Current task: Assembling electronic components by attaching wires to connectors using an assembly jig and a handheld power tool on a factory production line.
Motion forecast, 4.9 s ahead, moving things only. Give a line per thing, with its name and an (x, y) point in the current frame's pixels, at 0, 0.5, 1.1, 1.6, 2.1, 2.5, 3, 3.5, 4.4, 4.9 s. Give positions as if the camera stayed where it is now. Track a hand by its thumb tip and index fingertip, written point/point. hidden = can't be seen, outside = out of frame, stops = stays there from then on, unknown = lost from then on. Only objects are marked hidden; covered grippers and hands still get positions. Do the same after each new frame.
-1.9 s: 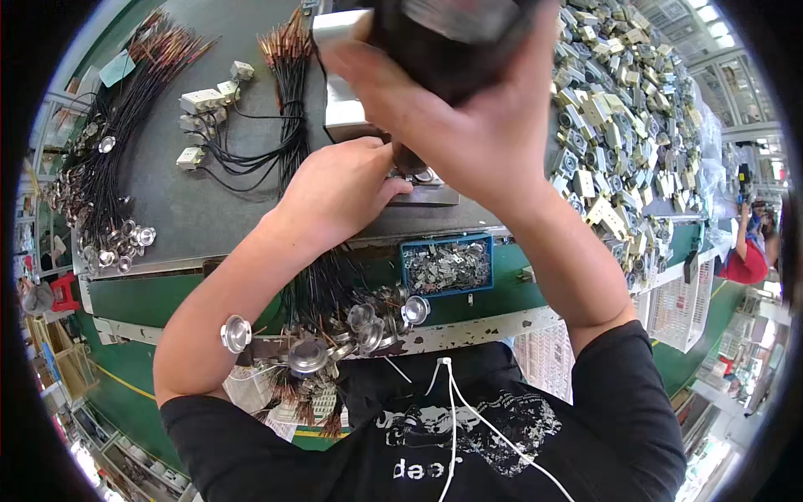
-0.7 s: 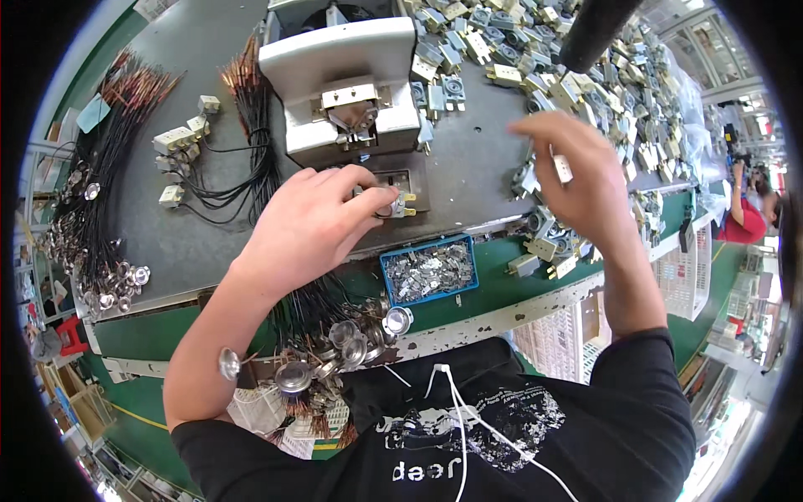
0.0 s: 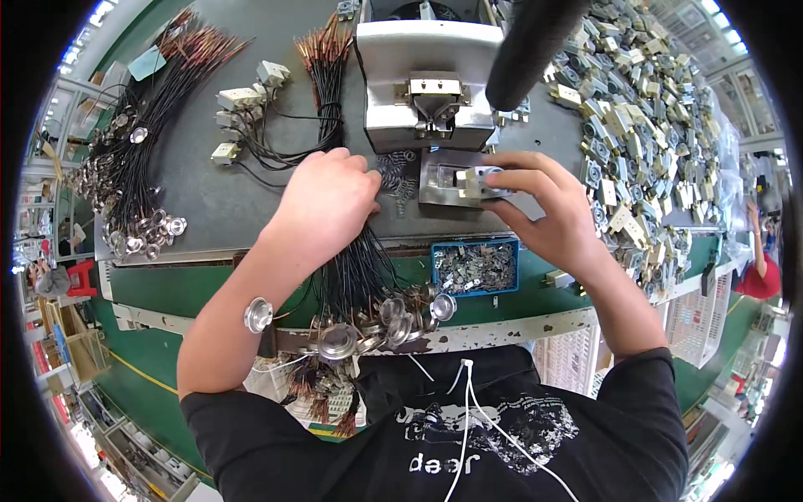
grey thermostat housing: (478, 183) (449, 174) (457, 177) stops
black wire with round metal capsule: (258, 314) (258, 314) (258, 314) (258, 314) (258, 314) (479, 156) (544, 198) (480, 257) (515, 213) (505, 152)
black wire with round metal capsule: hidden hidden hidden (457, 230) (259, 171) (233, 200) hidden hidden hidden hidden
left hand: (369, 210)/(361, 197) (345, 142)/(347, 125) (324, 155)/(326, 142) (334, 224)/(337, 212) (323, 184)/(329, 181) (304, 196)/(325, 184) (382, 193)/(394, 173) (449, 186)/(448, 173) (420, 224)/(429, 211) (427, 205)/(436, 190)
right hand: (488, 212)/(494, 183) (463, 195)/(462, 177) (424, 238)/(386, 227) (418, 250)/(424, 176) (387, 247)/(356, 235) (420, 229)/(418, 163) (512, 214)/(515, 187) (474, 276)/(473, 257) (487, 237)/(477, 211) (499, 176)/(488, 143)

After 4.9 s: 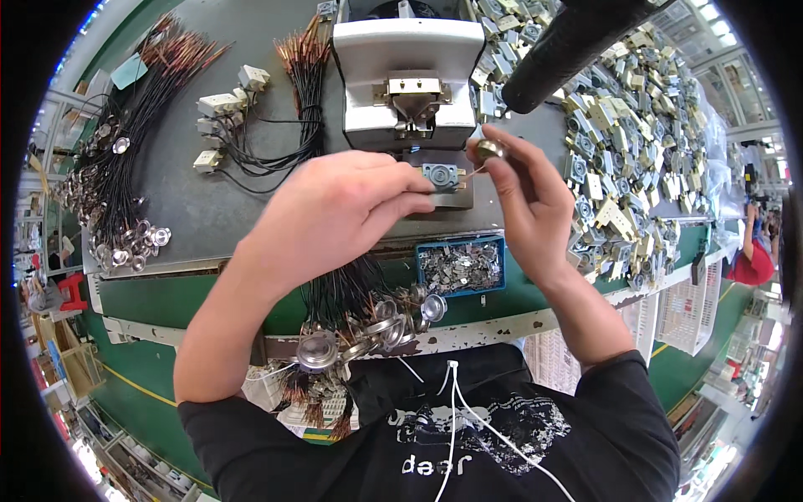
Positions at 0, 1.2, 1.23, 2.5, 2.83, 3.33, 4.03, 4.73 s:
black electric screwdriver: (577, 44) (577, 44) (577, 44) (572, 20) outside (526, 18) (596, 84) (588, 87)
black wire with round metal capsule: (489, 149) (432, 180) (435, 169) (438, 179) stops
left hand: (411, 206)/(420, 190) (413, 215)/(432, 175) (419, 200)/(435, 162) (421, 190)/(441, 167) (422, 188)/(445, 168) (417, 191)/(435, 170) (426, 191)/(437, 166) (424, 188)/(432, 166)
right hand: (484, 174)/(472, 141) (548, 153)/(535, 114) (558, 148)/(547, 103) outside (411, 2)/outside (408, 27)/outside (524, 60)/outside (504, 73)/outside

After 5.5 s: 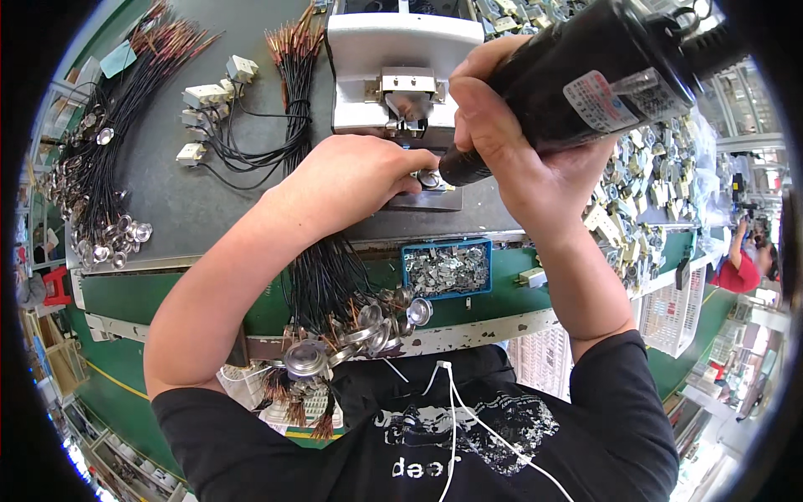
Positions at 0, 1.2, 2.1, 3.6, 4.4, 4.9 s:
black electric screwdriver: (571, 88) (593, 34) (544, 0) (612, 66) (432, 33) (468, 55)
left hand: (409, 190)/(425, 167) (432, 257)/(448, 245) (412, 232)/(427, 223) (404, 189)/(401, 183) (402, 194)/(395, 180) (412, 185)/(399, 161)
right hand: (454, 90)/(467, 72) outside outside (471, 61)/(494, 14) (364, 51)/outside (370, 88)/(395, 39)

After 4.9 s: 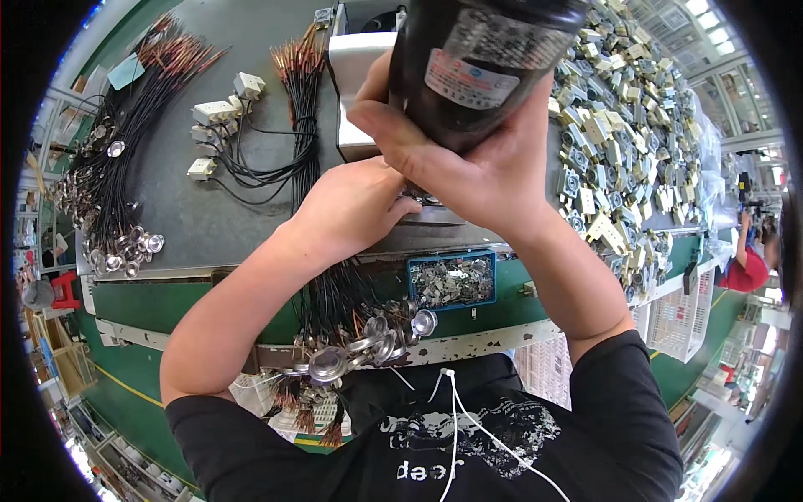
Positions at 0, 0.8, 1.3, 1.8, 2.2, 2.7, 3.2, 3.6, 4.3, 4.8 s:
black electric screwdriver: (464, 75) (631, 88) (567, 55) stops
grey thermostat housing: (428, 198) (439, 216) (209, 116) hidden hidden hidden hidden hidden hidden hidden
grey thermostat housing: hidden hidden hidden (544, 143) (473, 220) (429, 191) (432, 190) (428, 204) (429, 190) (429, 190)
left hand: (417, 200)/(403, 177) (417, 226)/(432, 204) (201, 97)/(189, 69) (276, 265)/(266, 245) (268, 283)/(265, 271) (274, 204)/(279, 185) (298, 201)/(296, 178) (275, 201)/(275, 181) (281, 232)/(277, 216) (334, 211)/(331, 199)
right hand: (368, 115)/(390, 67) (608, 48)/(651, 27) (539, 121)/(520, 98) (545, 153)/(538, 110) (503, 217)/(477, 160) (445, 210)/(448, 191) (447, 210)/(446, 188) (450, 215)/(432, 193) (420, 241)/(369, 228) (422, 236)/(418, 219)

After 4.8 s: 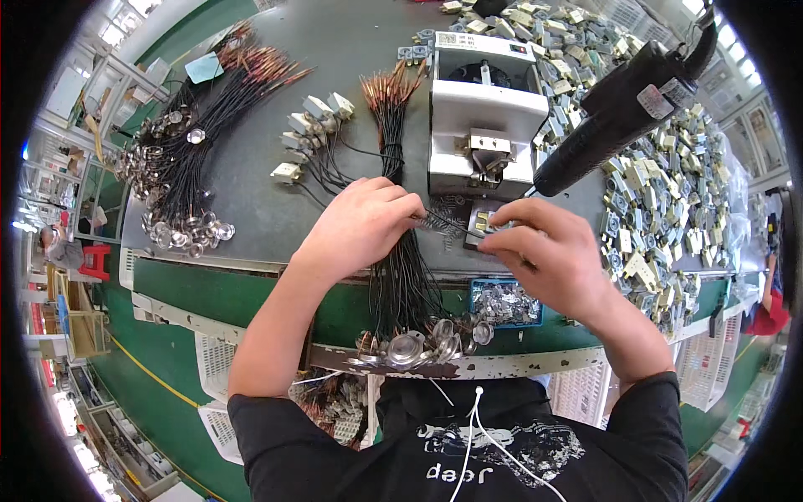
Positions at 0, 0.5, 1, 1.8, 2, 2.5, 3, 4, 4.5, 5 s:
black electric screwdriver: (615, 115) (615, 115) (615, 115) (615, 115) (615, 115) (615, 115) (615, 115) (615, 115) (615, 115) (642, 134)
black wire with round metal capsule: (502, 245) (530, 278) (521, 251) (542, 262) (545, 247) (527, 219) (505, 246) (500, 249) (489, 218) (489, 220)
left hand: (412, 227)/(411, 217) (402, 210)/(397, 198) (449, 213)/(451, 199) (488, 230)/(491, 214) (477, 246)/(484, 232) (464, 239)/(466, 231) (471, 254)/(467, 240) (481, 261)/(475, 241) (478, 229)/(483, 209) (484, 232)/(482, 210)
right hand: (492, 254)/(494, 237) (504, 282)/(496, 259) (513, 259)/(517, 238) (526, 281)/(537, 241) (534, 256)/(535, 224) (533, 218)/(514, 209) (506, 260)/(500, 220) (509, 265)/(493, 234) (655, 193)/(662, 138) (604, 84)/(616, 71)

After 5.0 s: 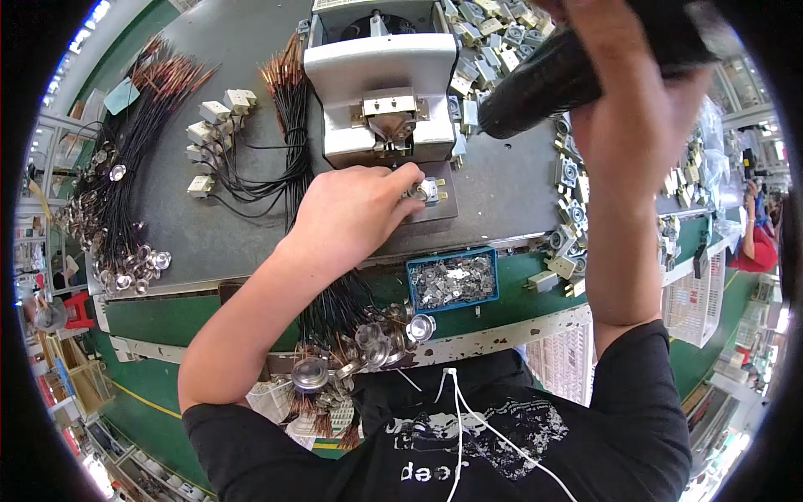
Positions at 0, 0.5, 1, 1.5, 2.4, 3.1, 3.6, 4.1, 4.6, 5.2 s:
black electric screwdriver: (590, 63) (562, 53) (528, 9) (519, 13) (590, 72) (589, 86) (579, 89) (607, 103) (586, 86) (566, 85)
right hand: outside outside outside (360, 13)/outside (508, 9)/(471, 2) (467, 46)/(471, 3) (446, 78)/outside (550, 50)/outside (461, 82)/(480, 61) (426, 99)/(440, 84)

